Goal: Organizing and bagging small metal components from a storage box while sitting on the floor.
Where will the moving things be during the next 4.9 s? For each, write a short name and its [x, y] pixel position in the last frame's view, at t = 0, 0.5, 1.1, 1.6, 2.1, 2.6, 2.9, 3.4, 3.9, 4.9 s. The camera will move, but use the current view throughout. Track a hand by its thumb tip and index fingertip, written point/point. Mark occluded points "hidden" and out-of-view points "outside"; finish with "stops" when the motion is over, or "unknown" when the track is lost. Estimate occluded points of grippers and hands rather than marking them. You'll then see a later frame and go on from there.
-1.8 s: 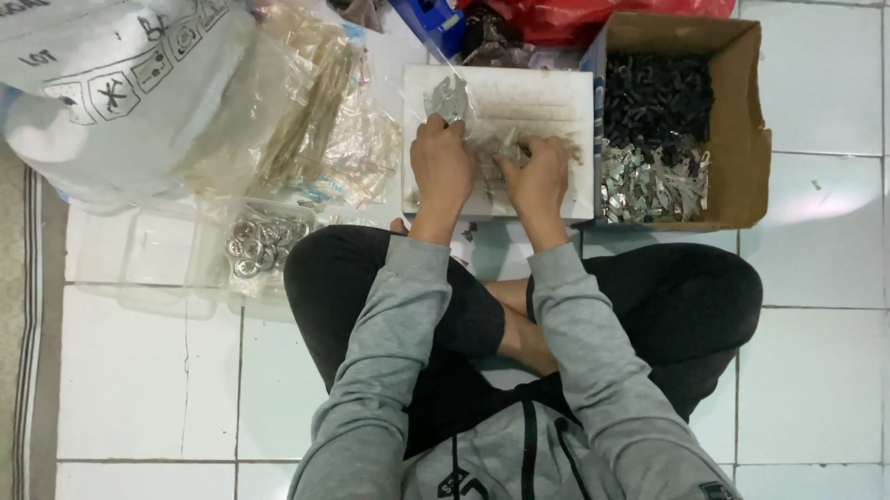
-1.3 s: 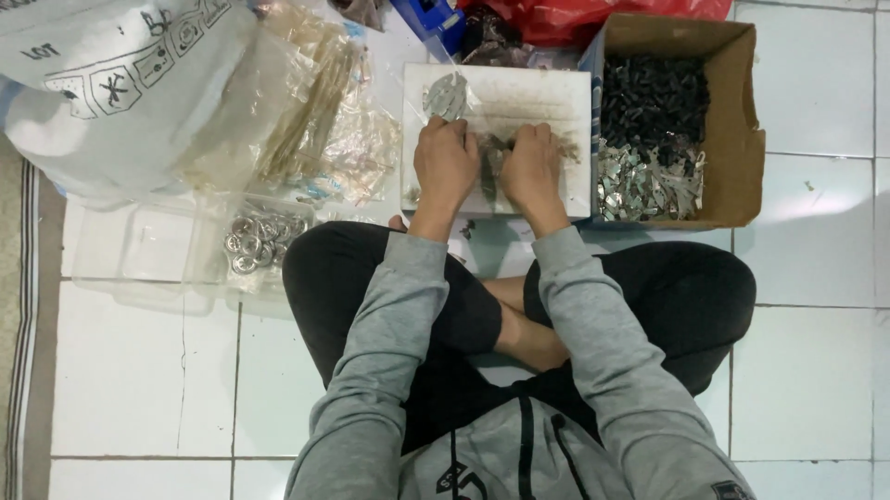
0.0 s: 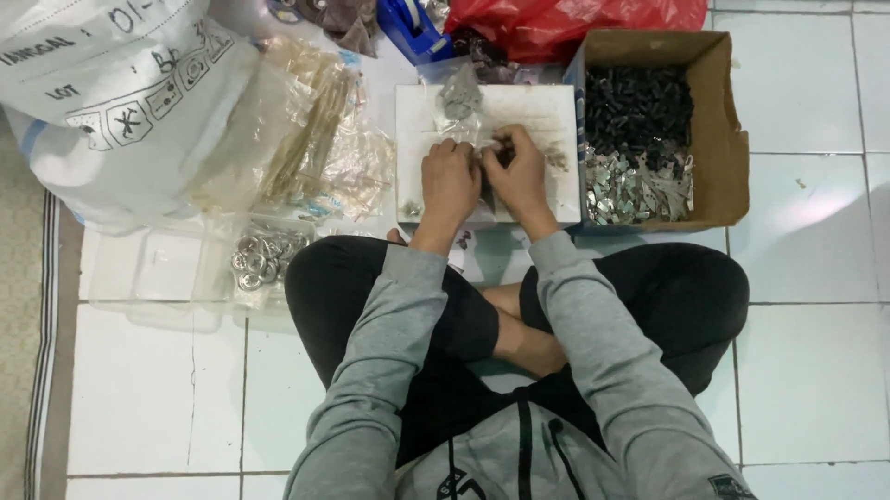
clear plastic bag of metal parts: [462, 108] [467, 115] [458, 115] [459, 108] [475, 118] [470, 129] [476, 125] [479, 144] [467, 132] [469, 141]
left hand: [472, 166]/[470, 154] [459, 167]/[469, 135] [452, 162]/[453, 131] [459, 170]/[467, 151] [489, 146]/[465, 117] [465, 218]/[480, 186] [477, 204]/[484, 194] [472, 194]/[474, 195] [449, 175]/[450, 164] [460, 170]/[460, 168]
right hand: [484, 152]/[493, 140] [493, 171]/[487, 154] [496, 190]/[492, 159] [494, 183]/[483, 169] [505, 185]/[493, 171] [505, 196]/[496, 192] [502, 209]/[494, 193] [505, 189]/[502, 176] [487, 167]/[498, 141] [494, 164]/[492, 164]

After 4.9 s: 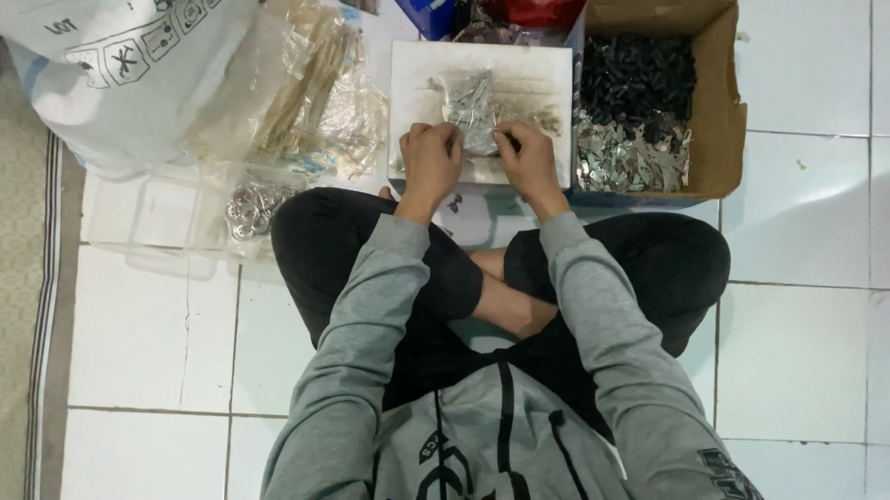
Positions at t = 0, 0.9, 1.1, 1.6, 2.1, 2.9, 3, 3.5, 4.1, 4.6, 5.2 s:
clear plastic bag of metal parts: [470, 108] [471, 101] [469, 98] [471, 93] [470, 90] [473, 90] [473, 90] [473, 87] [470, 88] [471, 88] [481, 92]
strip of clear tape: hidden hidden hidden hidden hidden hidden hidden hidden [453, 6] [455, 11] [486, 115]
left hand: [460, 139]/[460, 137] [482, 146]/[481, 121] [497, 156]/[488, 120] [512, 151]/[485, 113] [509, 146]/[484, 109] [509, 146]/[485, 108] [510, 145]/[486, 106] [501, 143]/[486, 104] [502, 144]/[485, 105] [507, 145]/[480, 108] [523, 168]/[497, 127]
right hand: [495, 133]/[493, 134] [491, 130]/[497, 127] [495, 125]/[499, 120] outside outside outside outside outside [456, 4]/[456, 4] [471, 4]/[470, 5] [490, 118]/[492, 113]

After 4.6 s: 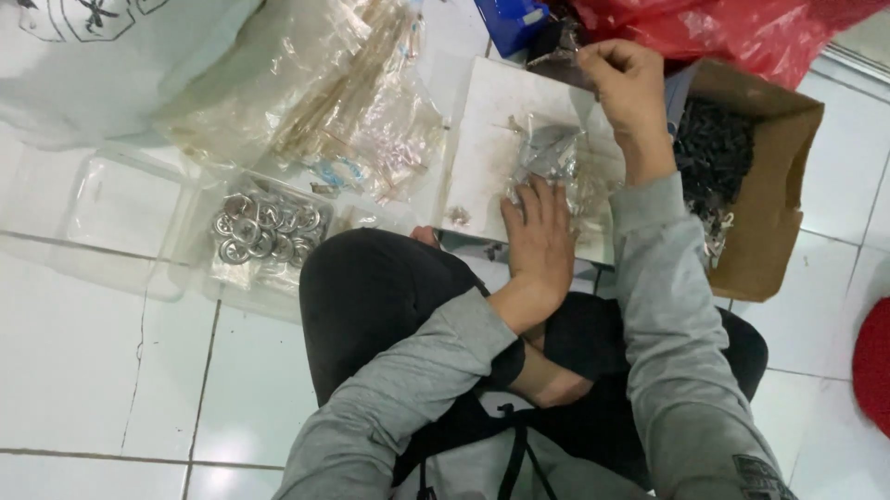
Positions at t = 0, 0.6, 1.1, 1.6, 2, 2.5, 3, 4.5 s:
clear plastic bag of metal parts: [549, 153] [576, 179] [576, 173] [576, 186] [599, 212] [583, 225] [599, 223] [551, 187]
strip of clear tape: [562, 56] [557, 189] [552, 186] hidden hidden hidden hidden hidden
left hand: [569, 229]/[553, 180] [582, 264]/[567, 209] [581, 261]/[563, 213] [568, 237]/[567, 204] [573, 215]/[572, 215] [562, 171]/[530, 174] [533, 207]/[536, 155] [516, 167]/[510, 163]
right hand: [585, 58]/[581, 56] [560, 195]/[563, 188] [558, 194]/[569, 181] [598, 173]/[598, 173] [603, 234]/[608, 170] [588, 172]/[597, 164] [603, 211]/[623, 170] [562, 171]/[574, 162]

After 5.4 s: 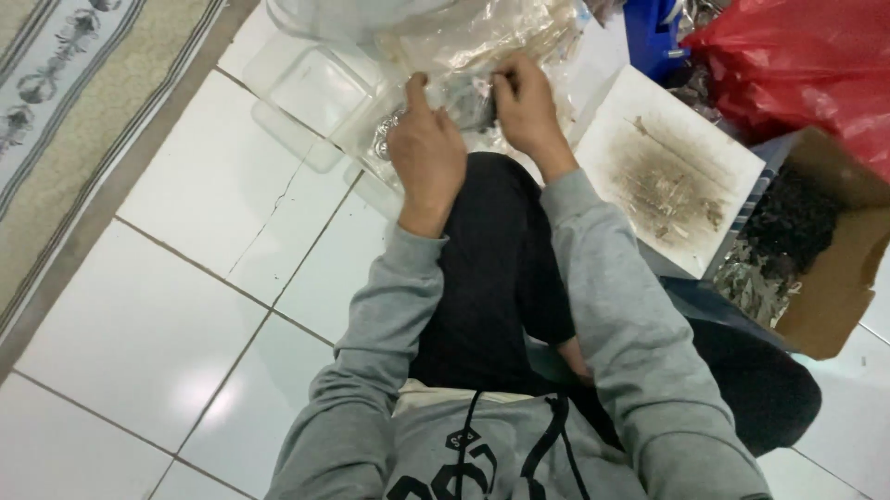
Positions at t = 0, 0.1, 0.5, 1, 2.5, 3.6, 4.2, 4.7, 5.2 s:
clear plastic bag of metal parts: [463, 100] [417, 110] [376, 141] [414, 129] stops
handful of flat silver metal pieces: hidden hidden hidden hidden hidden hidden [719, 304] [742, 303] [751, 233]
left hand: [439, 116]/[421, 77] [401, 133]/[362, 93] [395, 177]/[373, 138] [541, 140]/[533, 99] [729, 303]/[727, 301] [730, 310]/[728, 309] [727, 309]/[737, 301] [750, 309]/[737, 298] [770, 248]/[761, 236]
right hand: [500, 81]/[496, 77] [441, 84]/[440, 68] [397, 165]/[394, 146] [592, 185]/[595, 165] [731, 318]/[727, 319] [731, 307]/[726, 316] [720, 315]/[727, 323] [743, 318]/[741, 317] [740, 246]/[734, 236]

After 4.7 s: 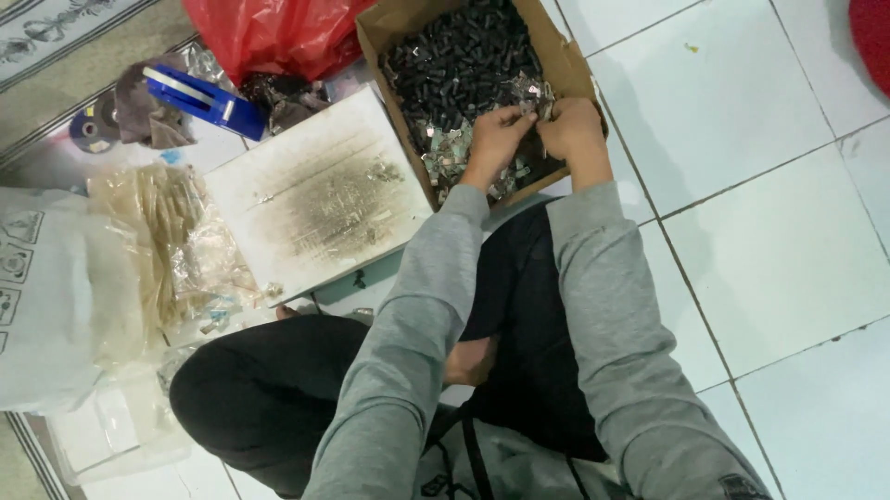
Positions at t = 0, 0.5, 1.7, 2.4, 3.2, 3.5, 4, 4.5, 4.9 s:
handful of flat silver metal pieces: [535, 108] [370, 147] [305, 203] [314, 202] stops
left hand: [532, 116]/[526, 112] [357, 169]/[355, 160] [300, 228]/[281, 192] [494, 146]/[502, 132] [507, 108]/[513, 112] [515, 128]/[520, 131] [512, 139]/[524, 130] [513, 155]/[525, 139] [520, 147]/[531, 130]
right hand: [546, 122]/[557, 111] [380, 162]/[376, 154] [311, 206]/[303, 193] [558, 125]/[563, 122] [542, 125]/[546, 125] [543, 127]/[549, 129] [546, 139]/[550, 136] [543, 138]/[549, 136] [543, 128]/[539, 125]

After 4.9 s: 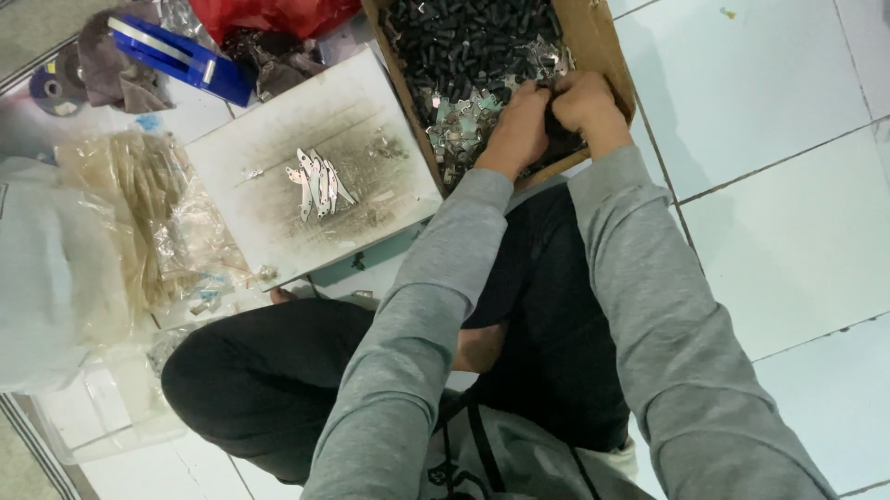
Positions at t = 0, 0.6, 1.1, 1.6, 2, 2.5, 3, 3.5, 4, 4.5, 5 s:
handful of flat silver metal pieces: [551, 89] [484, 84] [312, 153] [320, 154] [321, 167] [321, 167] [321, 167] [321, 167] [321, 167] hidden hidden
handful of flat silver metal pieces: hidden hidden hidden hidden hidden hidden hidden [563, 96] [385, 129] [304, 163] [292, 163]
left hand: [536, 123]/[548, 105] [462, 112]/[474, 91] [299, 201]/[278, 166] [320, 188]/[274, 151] [475, 141]/[477, 123] [526, 74]/[521, 72] [527, 100]/[542, 83] [543, 91]/[543, 82] [381, 168]/[371, 162] [275, 185]/[267, 178] [305, 178]/[274, 149]
right hand: [560, 102]/[555, 97] [479, 97]/[474, 77] [303, 164]/[291, 144] [314, 175]/[287, 148] [552, 99]/[588, 81] [572, 108]/[577, 98] [577, 111]/[571, 104] [578, 94]/[582, 80] [396, 120]/[391, 105] [319, 155]/[325, 133] [305, 177]/[291, 150]

